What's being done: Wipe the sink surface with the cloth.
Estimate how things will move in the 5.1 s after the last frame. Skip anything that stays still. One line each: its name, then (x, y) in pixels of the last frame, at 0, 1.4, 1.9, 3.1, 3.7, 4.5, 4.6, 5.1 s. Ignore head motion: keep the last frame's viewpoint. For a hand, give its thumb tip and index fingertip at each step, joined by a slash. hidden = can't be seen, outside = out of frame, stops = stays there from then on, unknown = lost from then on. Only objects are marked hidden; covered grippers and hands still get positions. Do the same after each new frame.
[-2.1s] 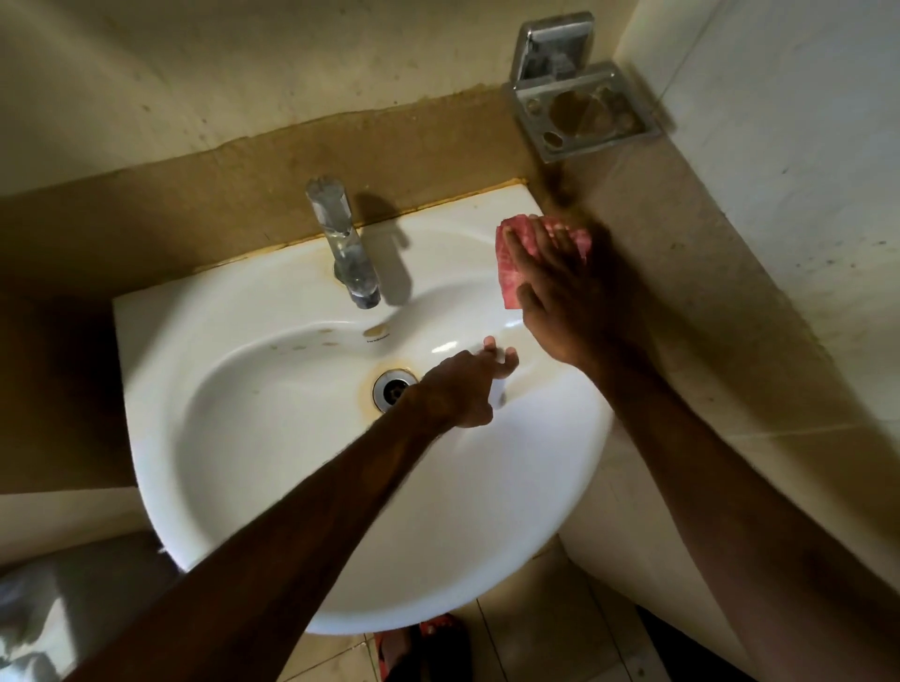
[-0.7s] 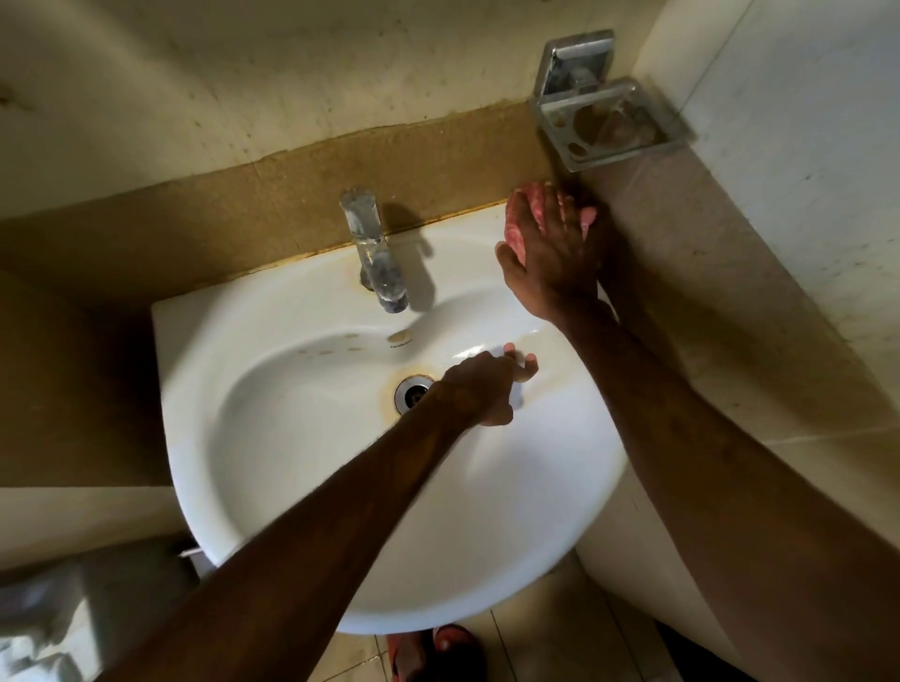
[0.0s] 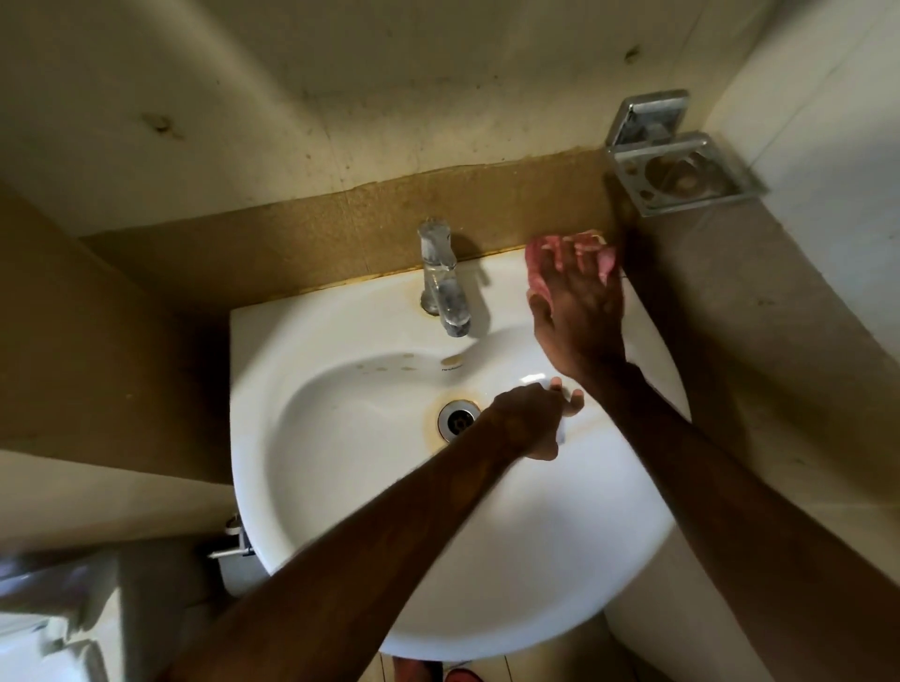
red checked cloth: (570, 267) (505, 289) (441, 347) (506, 305) (421, 333) (397, 330) (410, 348) (557, 326)
left hand: (547, 435)/(568, 396) (426, 409)/(407, 330) (381, 357)/(405, 326) (373, 357)/(402, 312) (358, 314)/(366, 285) (323, 391)/(351, 364) (334, 402)/(357, 375) (356, 413)/(371, 335)
right hand: (539, 292)/(547, 244) (477, 321)/(470, 283) (429, 376)/(409, 340) (480, 335)/(469, 289) (370, 359)/(384, 302) (410, 368)/(364, 308) (431, 385)/(379, 328) (533, 335)/(576, 311)

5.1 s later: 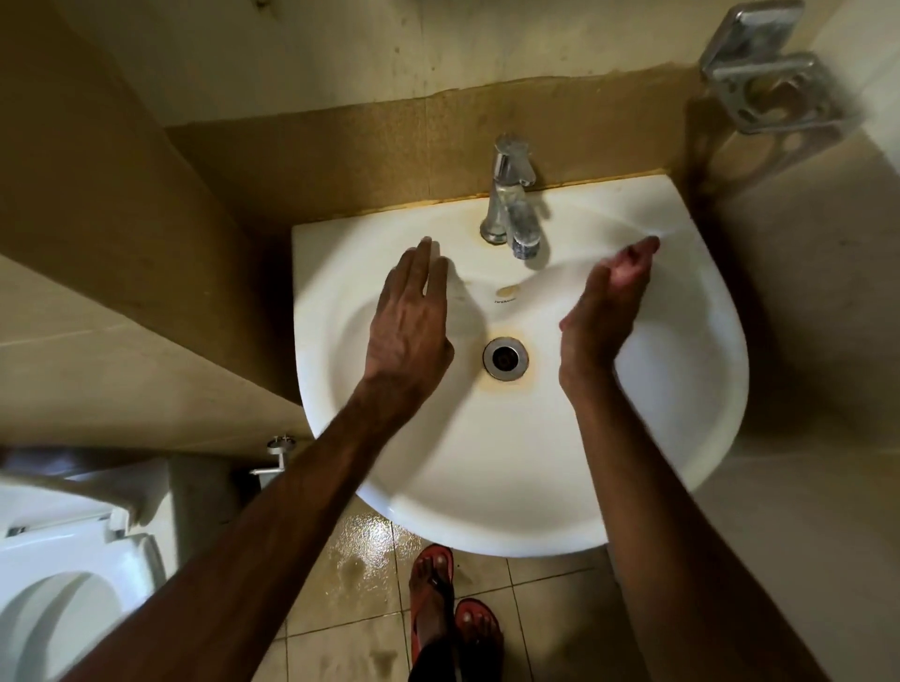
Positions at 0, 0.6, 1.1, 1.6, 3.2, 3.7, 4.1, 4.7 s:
red checked cloth: (623, 262) (468, 307) (558, 298) (450, 304) (483, 358) (567, 332) (448, 351) (449, 361)
left hand: (417, 333)/(435, 258) (426, 313)/(443, 261) (381, 335)/(429, 258) (381, 306)/(420, 263) (412, 392)/(417, 356) (415, 392)/(432, 352) (411, 364)/(417, 326) (406, 361)/(414, 332)
right hand: (599, 268)/(643, 248) (446, 316)/(446, 301) (578, 298)/(565, 290) (437, 300)/(430, 298) (446, 391)/(447, 356) (575, 381)/(532, 341) (444, 417)/(411, 400) (416, 420)/(401, 400)

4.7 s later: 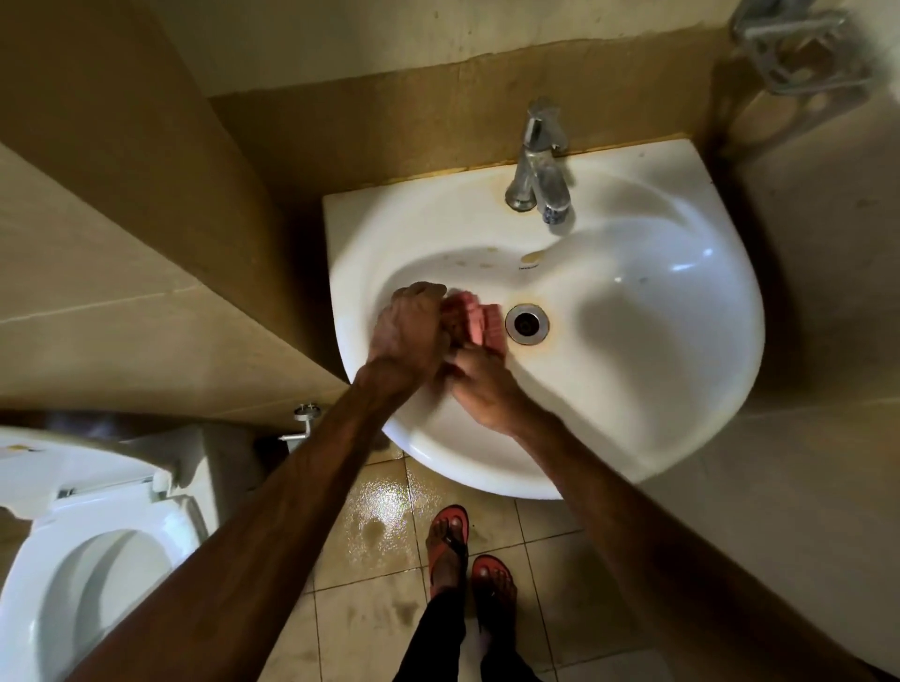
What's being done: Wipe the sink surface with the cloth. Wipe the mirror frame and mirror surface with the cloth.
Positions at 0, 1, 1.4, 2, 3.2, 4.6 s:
red checked cloth: (474, 325) (608, 316) (462, 334) (605, 332) (513, 441) hidden
left hand: (436, 324)/(441, 298) (437, 354)/(446, 325) (433, 323)/(449, 292) (469, 371)/(469, 357) (483, 450)/(470, 437) unknown
right hand: (445, 381)/(429, 363) (603, 360)/(584, 342) (439, 404)/(431, 372) (588, 381)/(569, 359) (525, 448)/(509, 428) unknown

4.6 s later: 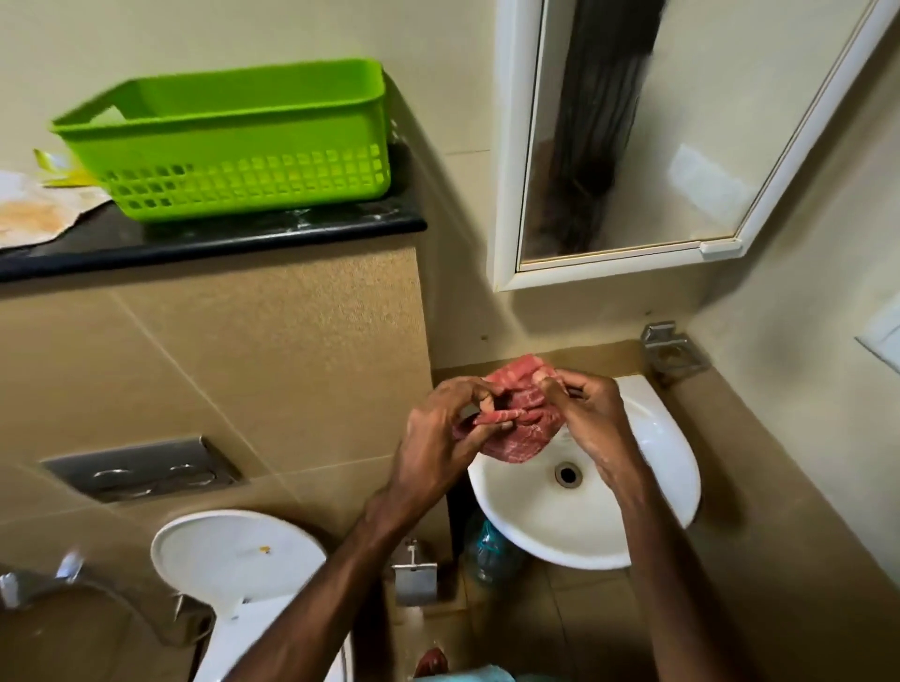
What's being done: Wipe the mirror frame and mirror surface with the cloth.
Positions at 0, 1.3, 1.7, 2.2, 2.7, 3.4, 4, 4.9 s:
red checked cloth: (519, 408) (531, 345) (562, 217) outside outside outside outside outside
left hand: (502, 420)/(489, 402) (532, 310)/(514, 298) (559, 159)/(528, 143) outside outside outside outside outside
right hand: (539, 374)/(529, 376) (556, 297)/(545, 283) (560, 222)/(566, 187) outside outside outside outside outside

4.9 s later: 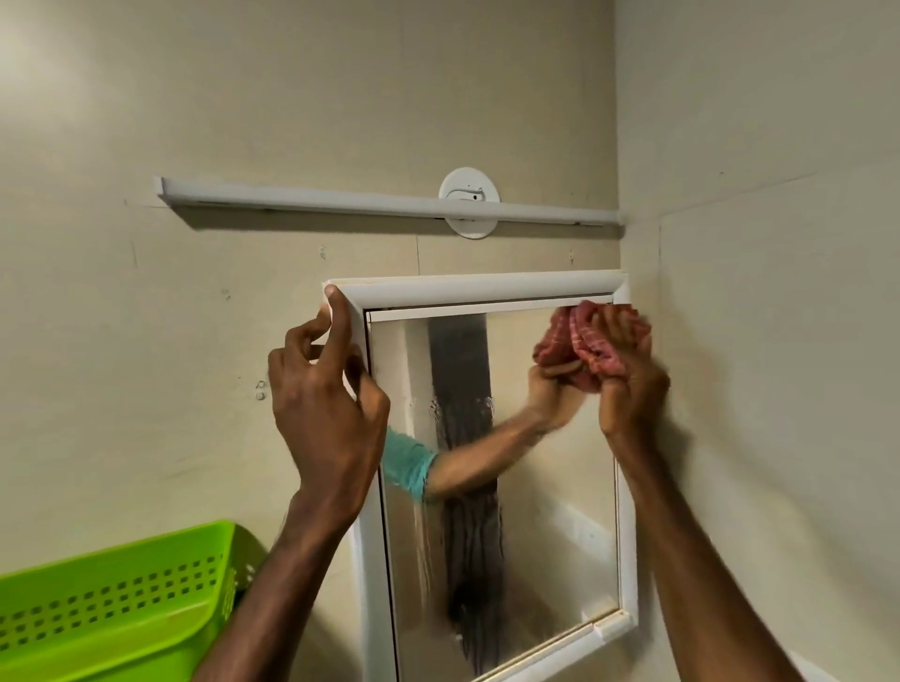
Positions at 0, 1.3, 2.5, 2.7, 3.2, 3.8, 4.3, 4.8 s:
red checked cloth: (607, 340) (595, 411) (600, 445) (557, 463) (533, 486) (470, 527) (532, 545) (569, 498)
left hand: (347, 365)/(329, 290) (360, 412)/(333, 329) (357, 416)/(329, 353) (356, 418)/(333, 354) (361, 461)/(336, 396) (353, 470)/(337, 399) (357, 484)/(335, 409) (364, 479)/(337, 409)
right hand: (594, 363)/(593, 326) (585, 429)/(591, 395) (593, 457)/(597, 427) (540, 484)/(548, 444) (530, 503)/(524, 465) (475, 561)/(463, 501) (522, 568)/(525, 520) (564, 499)/(593, 479)

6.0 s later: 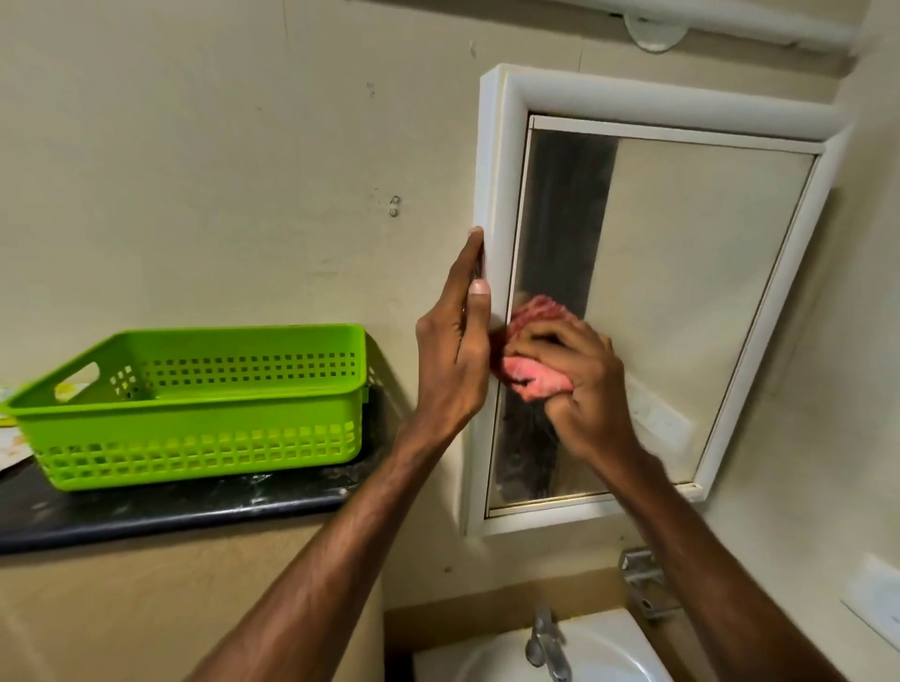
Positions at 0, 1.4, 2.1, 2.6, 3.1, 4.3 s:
red checked cloth: (543, 356) (533, 450) (565, 395) (646, 399) (714, 393) (578, 421)
left hand: (478, 281)/(473, 232) (503, 319)/(472, 249) (510, 321)/(472, 267) (496, 326)/(465, 278) (496, 325)/(466, 280) (509, 347)/(470, 298)
right hand: (531, 364)/(507, 341) (508, 463)/(516, 438) (513, 415)/(552, 367) (617, 404)/(656, 364) (702, 391)/(745, 365) (540, 436)/(564, 387)

